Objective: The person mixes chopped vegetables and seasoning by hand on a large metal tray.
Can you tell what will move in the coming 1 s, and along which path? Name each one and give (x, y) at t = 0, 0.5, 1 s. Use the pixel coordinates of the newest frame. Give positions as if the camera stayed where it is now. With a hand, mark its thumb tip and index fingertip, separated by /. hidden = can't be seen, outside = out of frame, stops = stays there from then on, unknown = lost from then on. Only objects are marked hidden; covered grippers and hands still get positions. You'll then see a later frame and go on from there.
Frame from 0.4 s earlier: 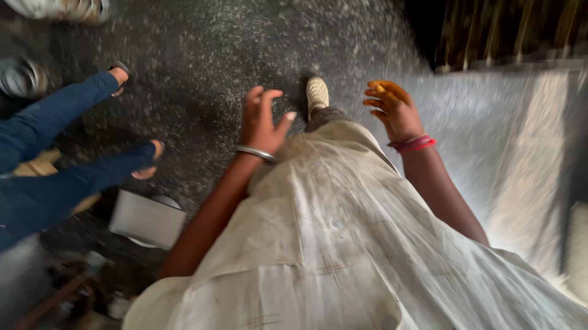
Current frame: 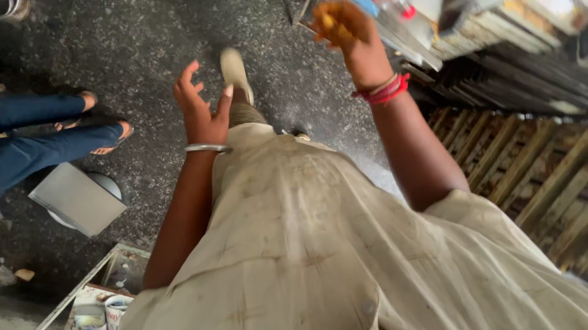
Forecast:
left hand: (233, 91)/(197, 65) outside outside
right hand: (329, 23)/(320, 17) outside outside

